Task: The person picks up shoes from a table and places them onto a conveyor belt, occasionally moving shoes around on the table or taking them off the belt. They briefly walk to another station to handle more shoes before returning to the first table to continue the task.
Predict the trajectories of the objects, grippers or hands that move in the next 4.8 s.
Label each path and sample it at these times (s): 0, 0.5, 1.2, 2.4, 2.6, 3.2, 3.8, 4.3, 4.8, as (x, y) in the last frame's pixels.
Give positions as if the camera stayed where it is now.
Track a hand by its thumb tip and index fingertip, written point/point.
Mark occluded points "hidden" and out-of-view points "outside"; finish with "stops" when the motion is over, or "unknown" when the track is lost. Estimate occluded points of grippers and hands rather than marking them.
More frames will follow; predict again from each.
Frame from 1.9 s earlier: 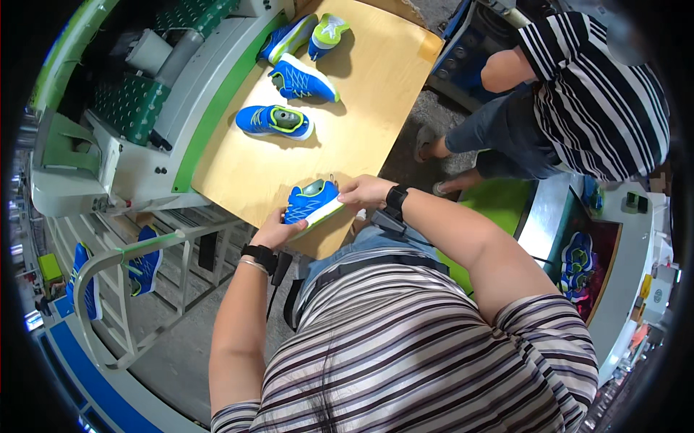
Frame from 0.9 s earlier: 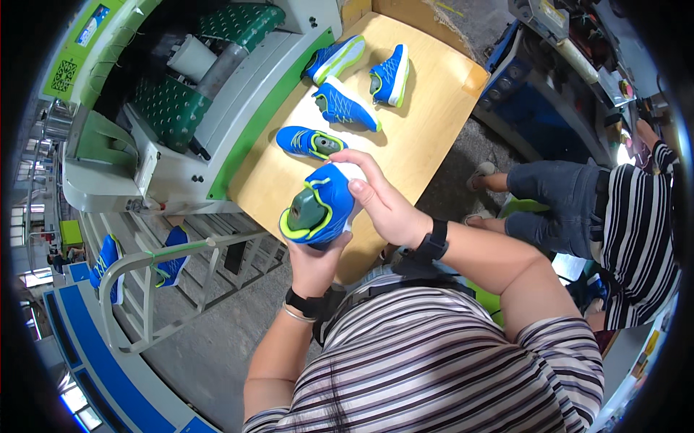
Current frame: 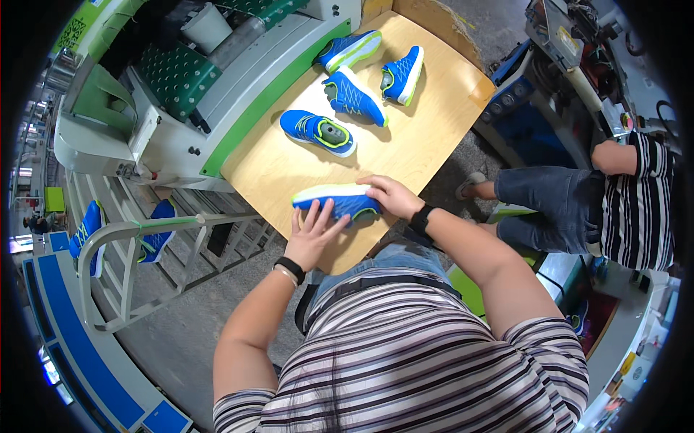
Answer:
blue sneaker with lime trim: (336, 204) (342, 207) (337, 208) (297, 191) (266, 194) (159, 62) (155, 52) stops
blue sneaker with lime trim: (318, 132) (318, 132) (318, 132) (308, 134) (318, 145) outside outside stops
blue sneaker with lime trim: (403, 76) (403, 76) (403, 76) (403, 76) (403, 76) (403, 76) (418, 90) (423, 88) (337, 156)
blue sneaker with lime trim: hidden hidden (283, 105) (283, 105) (283, 105) (283, 105) (286, 122) (306, 206) (291, 199)
left hand: (326, 231)/(342, 210) (334, 196)/(317, 188) (309, 193)/(315, 186) (319, 206)/(284, 192) (272, 205)/(262, 187) (176, 60)/(149, 70) (277, 156)/(263, 134) (310, 231)/(285, 213) (306, 193)/(283, 171)
right hand: (363, 194)/(355, 184) (353, 198)/(354, 188) (345, 198)/(355, 191) (333, 161)/(333, 127) (338, 153)/(343, 121) (255, 15)/outside (423, 110)/(434, 99) (410, 96)/(438, 78) (354, 185)/(347, 146)

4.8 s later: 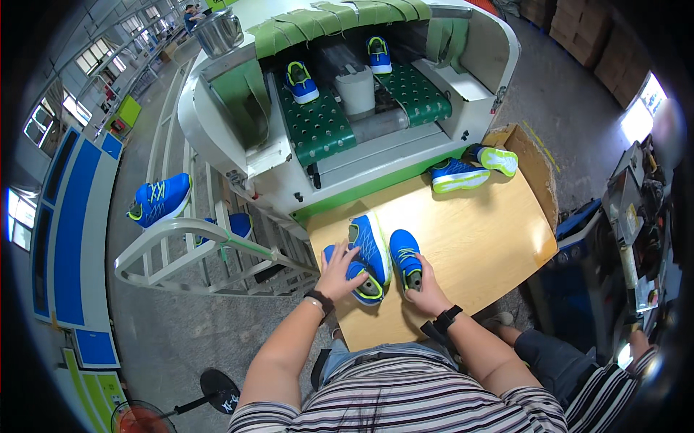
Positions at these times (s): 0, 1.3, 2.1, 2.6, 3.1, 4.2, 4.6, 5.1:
blue sneaker with lime trim: (370, 245) (370, 245) (385, 243) (355, 282) (382, 273) (382, 273) (390, 277) (371, 288)
blue sneaker with lime trim: (459, 175) (459, 175) (445, 214) (410, 256) (408, 259) (408, 259) (408, 259) (404, 282)
blue sneaker with lime trim: (407, 260) (389, 70) (373, 41) stops
blue sneaker with lime trim: (352, 276) (290, 111) (294, 63) stops
blue sneaker with lime trim: (493, 159) (493, 159) (493, 159) (493, 159) (493, 159) (485, 185) (473, 273) (430, 271)
left hand: (367, 277)/(356, 249) (306, 99)/(277, 89) (364, 267)/(382, 229) (347, 289)/(330, 279) (333, 277)/(331, 271) (346, 269)/(346, 260) (382, 265)/(385, 248) (407, 308)/(410, 279)
right hand: (409, 289)/(418, 255) (387, 93)/(408, 73) (437, 225)/(445, 203) (417, 280)/(424, 251) (442, 244)/(451, 233) (488, 206)/(501, 195) (492, 285)/(502, 264) (421, 301)/(435, 270)

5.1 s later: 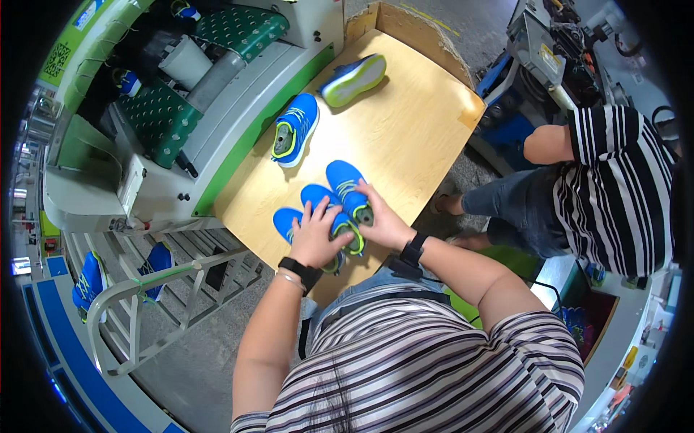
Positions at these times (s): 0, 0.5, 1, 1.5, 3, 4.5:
blue sneaker with lime trim: (331, 216) (324, 232) stops
blue sneaker with lime trim: (350, 192) (343, 205) (343, 205) (343, 205) (339, 199) (353, 206)
blue sneaker with lime trim: (354, 80) (354, 80) (353, 102) (261, 169) (132, 91) (132, 91)
left hand: (350, 239)/(338, 209) (345, 258)/(330, 222) (347, 261)/(333, 227) (237, 191)/(233, 167) (336, 256)/(324, 218) (304, 219)/(295, 203)
right hand: (361, 225)/(357, 187) (340, 116)/(343, 86) (362, 122)/(379, 110) (302, 160)/(304, 109) (348, 236)/(339, 195) (370, 132)/(377, 113)

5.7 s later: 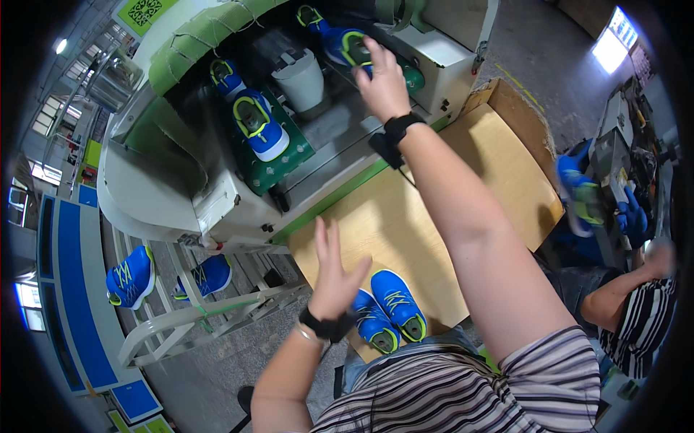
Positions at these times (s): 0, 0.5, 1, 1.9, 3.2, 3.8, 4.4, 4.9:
blue sneaker with lime trim: (349, 48) (304, 24) stops
blue sneaker with lime trim: (578, 189) (578, 189) (434, 164) (436, 175) (426, 311) (429, 307) (438, 298) (457, 162)
blue sneaker with lime trim: hidden hidden hidden hidden hidden (461, 198) (465, 188) (333, 142)
left hand: (368, 259)/(335, 221) (385, 326)/(370, 295) (383, 323)/(369, 294) (393, 319)/(378, 291) (379, 305)/(383, 272) (385, 315)/(387, 284) (443, 198)/(449, 153) (337, 178)/(299, 149)
right hand: (354, 71)/(367, 40) (378, 252)/(377, 220) (413, 184)/(441, 163) (419, 166)/(433, 167) (413, 298)/(435, 276) (419, 309)/(443, 286) (423, 321)/(439, 292) (473, 186)/(484, 160)

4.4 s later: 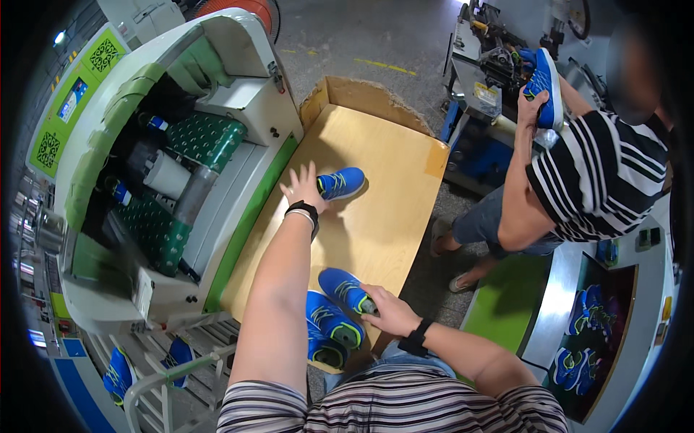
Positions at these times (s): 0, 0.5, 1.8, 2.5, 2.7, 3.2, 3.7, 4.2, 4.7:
blue sneaker with lime trim: (334, 322) (334, 322) (325, 315) (388, 249) (386, 250) (387, 243) (267, 174) (169, 145) (169, 145)
blue sneaker with lime trim: (347, 291) (280, 176) (171, 129) stops
blue sneaker with lime trim: (338, 184) (187, 212) (125, 200) stops
blue sneaker with lime trim: hidden hidden (351, 154) (351, 154) (288, 210) (341, 217) (187, 228) (135, 227) (128, 224)
left hand: (326, 205)/(311, 164) (201, 237)/(176, 228) (330, 311)/(305, 293) (270, 237)/(247, 236) (269, 220)/(250, 225) (344, 253)/(327, 213) (225, 266)/(214, 253) (174, 238)/(147, 242) (323, 323)/(313, 309)
right hand: (365, 316)/(363, 285) (314, 183)/(319, 155) (342, 341)/(330, 303) (394, 267)/(403, 235) (390, 276)/(402, 239) (390, 274)/(404, 238) (301, 190)/(307, 148) (220, 173)/(221, 137) (372, 302)/(358, 278)

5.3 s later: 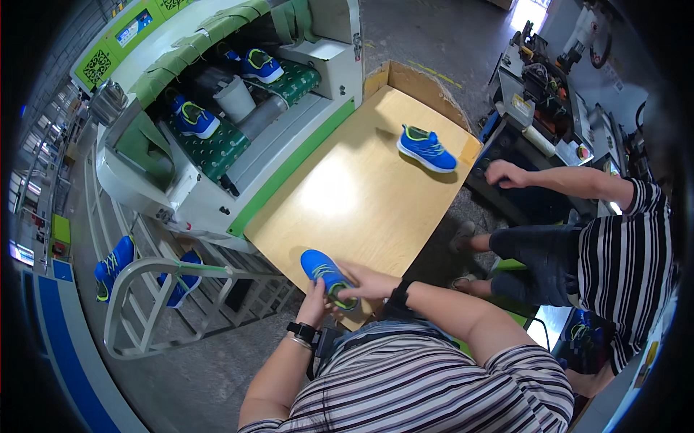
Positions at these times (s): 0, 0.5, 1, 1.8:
blue sneaker with lime trim: (329, 278) (400, 221) (401, 218) (374, 242)
blue sneaker with lime trim: (426, 149) (426, 149) (421, 150) (350, 258)
left hand: (320, 279)/(324, 277) (359, 207)/(351, 194) (378, 142)/(389, 127) (338, 271)/(332, 261)
right hand: (341, 291)/(342, 262) (398, 247)/(411, 222) (383, 245)/(395, 218) (351, 258)/(362, 223)

